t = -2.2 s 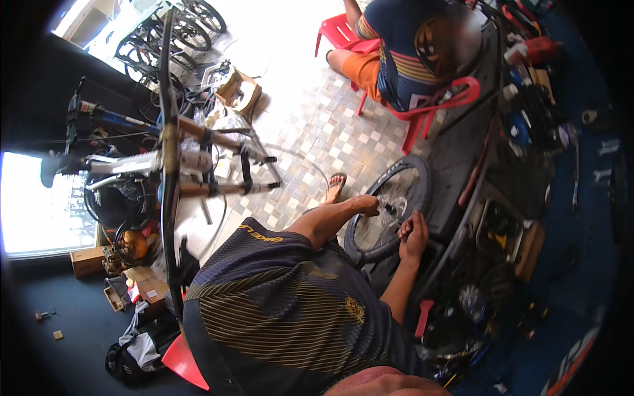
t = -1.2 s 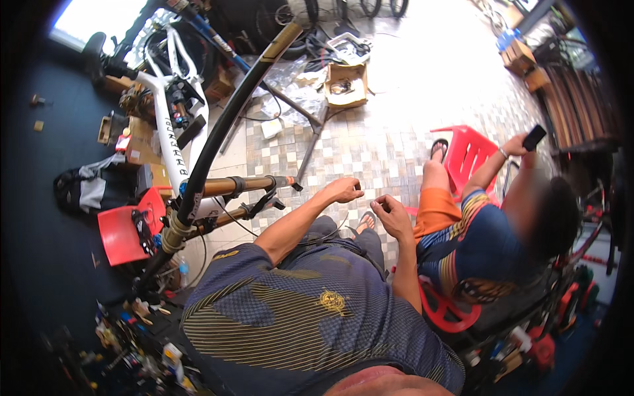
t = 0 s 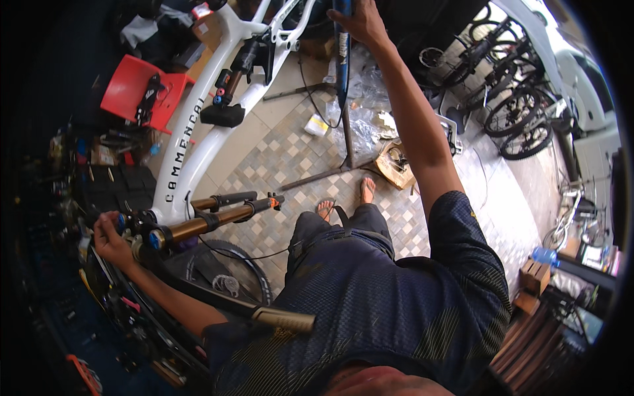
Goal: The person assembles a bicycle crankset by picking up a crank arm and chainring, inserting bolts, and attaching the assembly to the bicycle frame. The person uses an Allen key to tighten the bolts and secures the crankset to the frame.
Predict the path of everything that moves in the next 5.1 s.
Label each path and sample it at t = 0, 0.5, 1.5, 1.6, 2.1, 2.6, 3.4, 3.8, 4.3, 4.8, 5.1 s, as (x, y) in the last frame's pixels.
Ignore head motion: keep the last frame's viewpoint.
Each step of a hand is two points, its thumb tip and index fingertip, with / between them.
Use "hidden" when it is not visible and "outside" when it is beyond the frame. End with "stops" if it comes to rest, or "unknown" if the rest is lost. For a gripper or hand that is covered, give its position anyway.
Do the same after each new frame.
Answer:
white bicycle frame with fork and handlebar: (178, 168) (167, 177) (187, 184) (188, 186) (204, 179) (218, 179) (234, 163) (241, 151) (295, 115) (282, 111) (274, 101)
left hand: (103, 216)/(110, 212) (119, 219)/(117, 216) (158, 221)/(155, 223) (157, 220)/(155, 224) (170, 237)/(169, 236) (189, 255)/(196, 241) (204, 279)/(173, 270) (188, 261)/(180, 268) (279, 216)/(260, 233) (343, 166)/(309, 175) (355, 156)/(323, 172)
right hand: (334, 11)/outside outside outside outside outside outside (321, 21)/(322, 12) (454, 129)/(411, 88) (526, 81)/(514, 79) (517, 35)/(506, 36) (516, 42)/(505, 45)

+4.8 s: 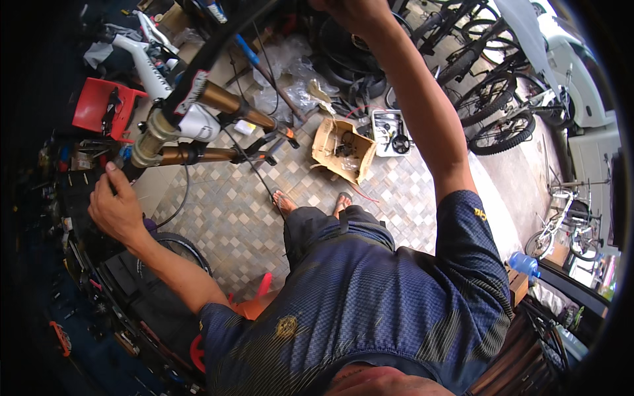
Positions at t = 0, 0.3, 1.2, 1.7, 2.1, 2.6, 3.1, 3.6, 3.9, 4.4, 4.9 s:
white bicycle frame with fork and handlebar: (178, 109) (176, 100) (199, 170) stops
crank arm with chainring: (399, 142) (399, 142) (399, 142) (399, 142) (405, 145) (404, 145) (410, 153) (404, 164) (408, 167) (407, 159) (417, 151)
black chain guide plate: hidden hidden hidden (373, 126) (373, 126) (373, 126) (373, 126) (373, 126) (373, 126) (373, 131) (376, 110)
left hand: (113, 163)/(111, 171) (118, 156)/(115, 168) (407, 154)/(400, 157) (407, 179)/(403, 179) (408, 179)/(404, 179) (404, 180)/(401, 180) (395, 175)/(392, 177) (374, 129)/(372, 129) (367, 130)/(364, 125) (367, 140)/(365, 134) (371, 119)/(366, 117)
right hand: outside outside (425, 160)/(423, 159) (415, 149)/(414, 144) (409, 144)/(408, 139) (405, 143)/(406, 142) (416, 145)/(416, 146) (411, 154)/(410, 156) (414, 156)/(412, 157) (411, 146)/(411, 147) (421, 139)/(420, 138)

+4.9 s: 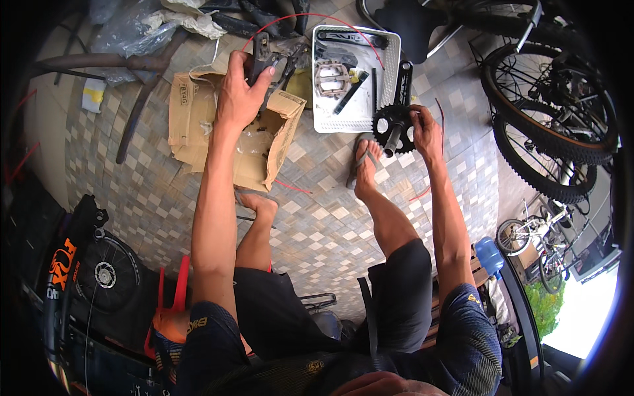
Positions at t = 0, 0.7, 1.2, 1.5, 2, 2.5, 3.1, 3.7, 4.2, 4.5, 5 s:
crank arm with chainring: (395, 127) (429, 87) (426, 86) (425, 94) (426, 87) stops
black chain guide plate: (263, 65) (280, 142) (332, 141) (337, 119) (333, 122) (337, 126) (304, 130) (240, 134) (237, 148) (215, 173) (242, 153)
silver platform pedal: (332, 78) (332, 78) (332, 78) (330, 70) (328, 74) (328, 80) (282, 73) (194, 111) (202, 107) (202, 117) (202, 117)
left hand: (269, 70)/(252, 64) (275, 89)/(266, 100) (330, 102)/(330, 81) (330, 88)/(330, 78) (324, 92)/(324, 94) (332, 99)/(330, 97) (275, 84)/(275, 87) (195, 123)/(197, 120) (193, 133)/(188, 134) (181, 146)/(186, 136) (201, 128)/(221, 118)
right hand: (412, 111)/(411, 107) (437, 76)/(436, 71) (432, 75)/(432, 65) (415, 68)/(416, 61) (374, 62)/(372, 59) (369, 56)/(369, 55) (372, 63)/(372, 60) (372, 64)/(371, 55) (379, 60)/(376, 55) (356, 79)/(355, 75) (361, 69)/(357, 51)

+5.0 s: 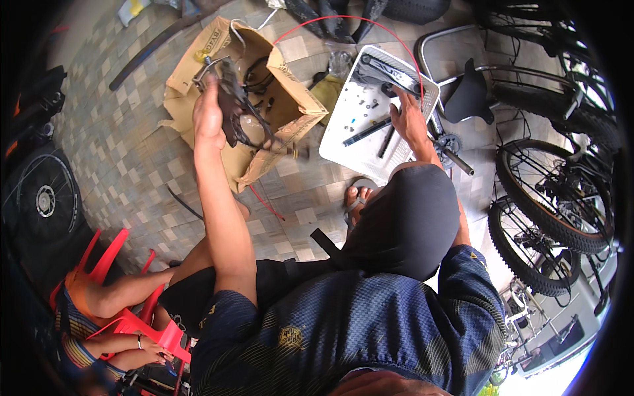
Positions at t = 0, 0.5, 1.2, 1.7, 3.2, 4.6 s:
black chain guide plate: (241, 117) (293, 181) (298, 188) (300, 186) (315, 187) (314, 185)
left hand: (209, 76)/(235, 80) (319, 139)/(317, 137) (318, 151)/(315, 151) (318, 150)/(315, 150) (333, 151)/(334, 155) (331, 149)/(332, 153)
right hand: (393, 106)/(397, 87) (357, 131)/(363, 127) (349, 130)/(351, 125) (359, 117)/(353, 121) (375, 105)/(380, 102) (368, 118)/(371, 116)

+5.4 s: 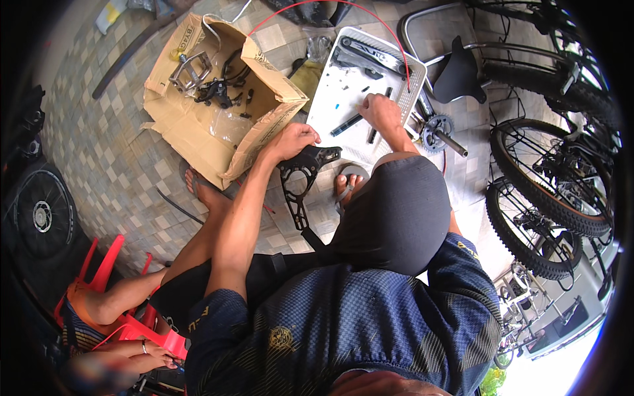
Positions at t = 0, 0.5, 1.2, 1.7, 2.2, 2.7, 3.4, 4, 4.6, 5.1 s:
black chain guide plate: (301, 174) (302, 172) (296, 175) (292, 173) (288, 171) (289, 167) (299, 153) (312, 172) (308, 175) (311, 180)
small black plastic guide piece: (358, 64) (358, 64) (358, 64) (358, 64) (351, 56) (393, 54) (367, 67) (330, 118) (326, 135) (338, 141)
left hand: (315, 137)/(317, 141) (316, 135)/(317, 140) (315, 138)/(316, 145) (313, 136)/(313, 143) (308, 133)/(309, 139) (307, 130)/(308, 138) (304, 105)/(311, 116) (332, 127)/(329, 136) (329, 137)/(320, 146) (338, 145)/(333, 156)
right hand: (362, 109)/(369, 107) (366, 103)/(365, 103) (351, 91)/(352, 88) (401, 49)/(388, 61) (355, 68)/(359, 55) (403, 56)/(399, 68) (374, 75)/(369, 80) (339, 142)/(341, 122) (338, 160)/(335, 142) (336, 150)/(339, 143)

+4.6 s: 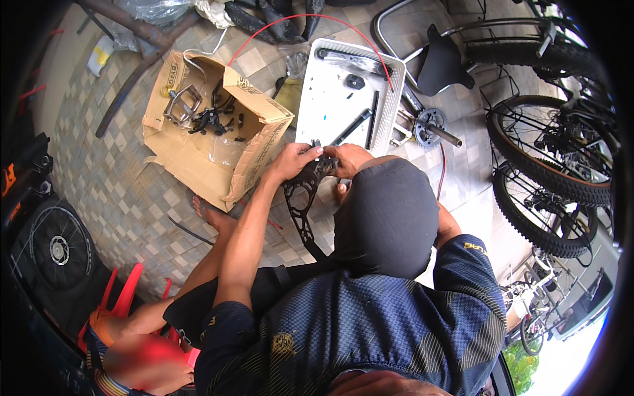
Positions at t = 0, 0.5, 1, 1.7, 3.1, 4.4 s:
black chain guide plate: (305, 188) (308, 193) (324, 216) (319, 182) (301, 178) (300, 167)
small black plastic guide piece: (317, 148) (329, 152) (352, 178) (333, 126) (336, 124) (320, 124)
left hand: (320, 148)/(314, 158) (329, 155)/(328, 166) (354, 188)/(342, 190) (328, 134)/(323, 134) (308, 128)/(303, 137) (306, 110)/(302, 124)
right hand: (332, 170)/(328, 153) (329, 161)/(332, 153) (352, 173)/(349, 183) (343, 121)/(339, 130) (337, 106)/(335, 123) (352, 128)/(361, 130)

